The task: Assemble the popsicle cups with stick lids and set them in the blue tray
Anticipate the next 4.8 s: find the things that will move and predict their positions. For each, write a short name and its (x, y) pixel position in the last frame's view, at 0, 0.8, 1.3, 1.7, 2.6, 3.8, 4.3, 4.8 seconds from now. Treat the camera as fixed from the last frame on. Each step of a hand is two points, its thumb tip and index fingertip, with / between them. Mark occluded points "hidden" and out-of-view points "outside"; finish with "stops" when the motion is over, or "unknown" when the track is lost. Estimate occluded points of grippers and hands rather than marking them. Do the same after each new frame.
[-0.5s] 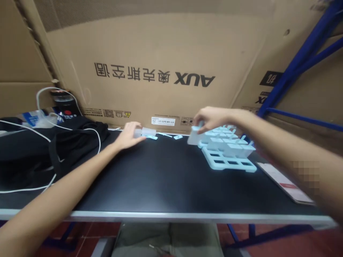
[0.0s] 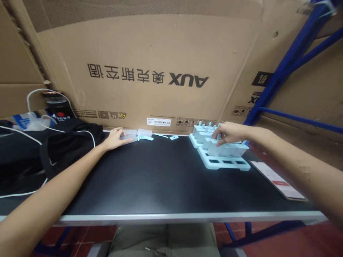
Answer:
translucent popsicle cup: (129, 137) (128, 138) (129, 138) (125, 127) (129, 129) (122, 139) stops
translucent popsicle cup: (145, 133) (145, 133) (145, 133) (145, 133) (147, 134) (173, 135) (172, 140) (167, 140)
light blue stick lid: (174, 137) (174, 137) (174, 137) (174, 137) (174, 137) (173, 143) (171, 149) (168, 148)
left hand: (132, 140)/(126, 136) (132, 142)/(127, 137) (132, 143)/(127, 137) (130, 133)/(124, 123) (128, 125)/(125, 126) (176, 149)/(170, 139) (170, 152)/(166, 142) (169, 151)/(166, 142)
right hand: (217, 145)/(214, 141) (217, 145)/(215, 141) (219, 143)/(212, 144) (171, 141)/(170, 137) (148, 140)/(151, 133) (172, 138)/(175, 136) (173, 143)/(173, 140) (171, 146)/(168, 141)

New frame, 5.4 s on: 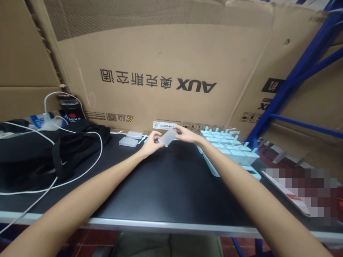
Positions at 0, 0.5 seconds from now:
translucent popsicle cup: (168, 136) (158, 145)

